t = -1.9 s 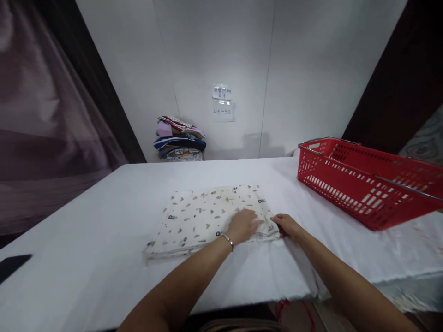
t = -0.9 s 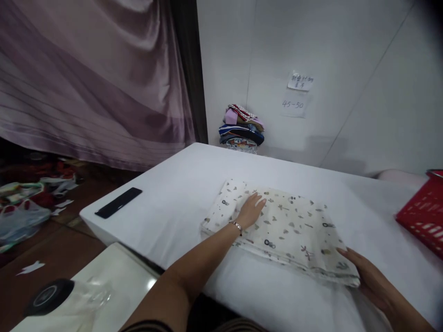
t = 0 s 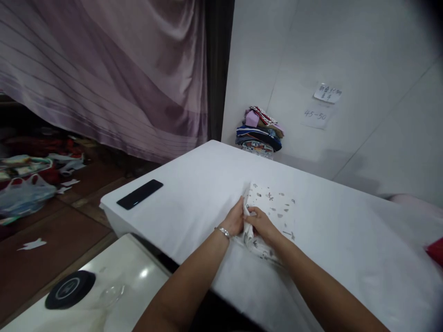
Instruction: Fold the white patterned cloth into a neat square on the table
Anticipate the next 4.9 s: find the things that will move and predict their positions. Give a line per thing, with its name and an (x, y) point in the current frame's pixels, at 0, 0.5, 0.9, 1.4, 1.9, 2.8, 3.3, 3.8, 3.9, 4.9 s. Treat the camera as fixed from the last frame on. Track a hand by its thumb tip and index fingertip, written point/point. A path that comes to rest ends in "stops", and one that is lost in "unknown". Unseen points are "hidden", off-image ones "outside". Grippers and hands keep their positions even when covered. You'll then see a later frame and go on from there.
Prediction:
white patterned cloth: (270, 217) (263, 215) (265, 225) (264, 226) (265, 223) (264, 218) (267, 220) stops
left hand: (245, 196)/(260, 206) (247, 208)/(246, 210) (240, 219)/(240, 208) (237, 220)/(239, 211) (235, 219)/(233, 208) (240, 216)/(234, 212) (244, 218)/(235, 210) (246, 242)/(248, 232) (245, 240)/(248, 232) (282, 265)/(283, 260)
right hand: (243, 216)/(245, 212) (246, 211)/(245, 207) (261, 186)/(262, 185) (259, 186)/(260, 188) (262, 187)/(262, 181) (279, 241)/(277, 228) (289, 249)/(290, 236) (291, 267)/(281, 251) (293, 267)/(285, 253) (303, 267)/(297, 251)

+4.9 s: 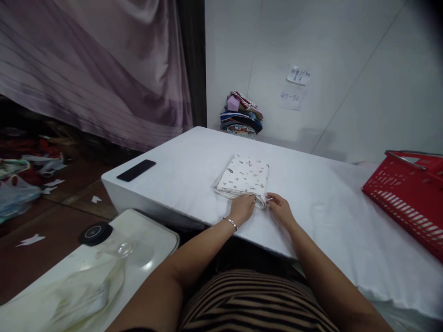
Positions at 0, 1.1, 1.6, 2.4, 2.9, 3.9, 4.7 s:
left hand: (254, 203)/(255, 201) (258, 206)/(258, 202) (258, 204)/(259, 203) (263, 205)/(261, 206) (260, 205)/(262, 210) (260, 209)/(262, 215) (263, 213)/(262, 218)
right hand: (269, 202)/(266, 194) (266, 190)/(264, 186) (266, 191)/(263, 187) (266, 181)/(265, 179) unknown

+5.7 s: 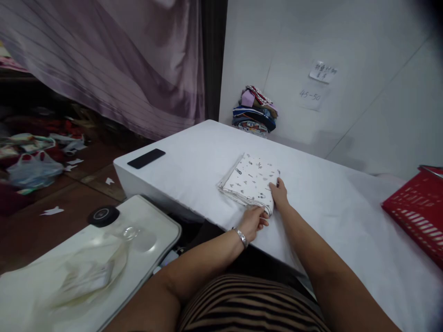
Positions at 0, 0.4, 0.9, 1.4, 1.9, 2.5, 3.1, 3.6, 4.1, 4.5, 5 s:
white patterned cloth: (252, 181) (252, 181) (253, 178) (254, 180) (253, 181) (251, 178) (252, 178) (250, 184) (249, 186) (250, 188) (251, 190)
left hand: (264, 208)/(265, 211) (255, 202)/(256, 204) (247, 208)/(246, 204) (229, 191)/(225, 191) (219, 190)/(218, 186) (219, 187)/(220, 187) (217, 187)/(220, 187) (217, 186)/(220, 188) (217, 186)/(218, 187) (224, 184)/(221, 185) (224, 186)/(222, 185)
right hand: (270, 183)/(277, 178) (269, 183)/(276, 178) (237, 199)/(235, 189) (236, 199)/(234, 192) (236, 190)/(236, 191) (228, 184)/(230, 189) (223, 185)/(224, 187) (234, 177)/(230, 178) (238, 168)/(239, 162) (245, 163)/(236, 162) (246, 163)/(241, 162)

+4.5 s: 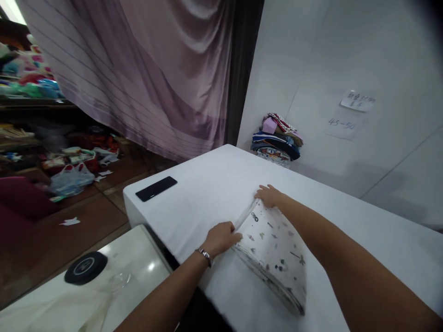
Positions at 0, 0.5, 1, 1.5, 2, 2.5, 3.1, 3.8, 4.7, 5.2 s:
white patterned cloth: (272, 244) (275, 249) (283, 249) (322, 188) (281, 249) (280, 251) (281, 251) (279, 249) (283, 252) (285, 254)
left hand: (239, 235)/(234, 234) (239, 239)/(237, 236) (244, 242)/(246, 229) (263, 182)/(267, 174) (239, 255)/(247, 247) (257, 259)/(259, 251) (251, 254)/(257, 252) (255, 253)/(256, 250) (248, 259)/(256, 257) (264, 254)/(261, 249)
right hand: (267, 203)/(255, 199) (268, 203)/(262, 201) (299, 201)/(287, 198) (363, 192)/(357, 186) (326, 286)/(309, 268) (300, 277)/(292, 262) (303, 274)/(291, 263) (303, 274)/(290, 258) (310, 284)/(295, 266) (313, 288)/(297, 270)

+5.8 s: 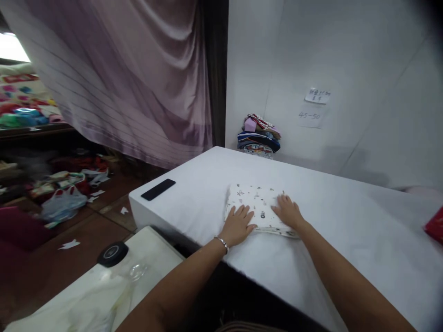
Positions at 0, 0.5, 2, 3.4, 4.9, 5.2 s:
left hand: (256, 228)/(255, 215) (249, 213)/(244, 202) (227, 226)/(227, 215) (228, 226)/(227, 214) (227, 229)/(228, 217) (227, 228)/(229, 219)
right hand: (273, 207)/(275, 198) (275, 210)/(278, 203) (232, 223)/(232, 221) (233, 222)/(234, 224) (237, 223)/(240, 224) (234, 226)/(236, 227)

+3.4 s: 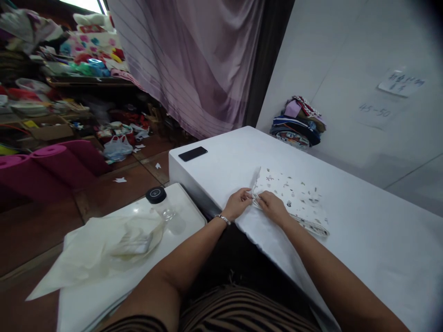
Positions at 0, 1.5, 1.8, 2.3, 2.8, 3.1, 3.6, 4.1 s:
left hand: (251, 201)/(252, 190) (250, 203)/(253, 193) (251, 202)/(253, 195) (254, 199)/(254, 194) (253, 199)/(254, 191) (253, 203)/(266, 202) (251, 205)/(264, 204) (276, 192)/(275, 182)
right hand: (258, 199)/(257, 201) (261, 201)/(262, 202) (257, 203)/(258, 204) (280, 212)/(275, 203) (319, 231)/(312, 221) (319, 235)/(312, 223) (296, 204)/(296, 195) (294, 208)/(295, 199)

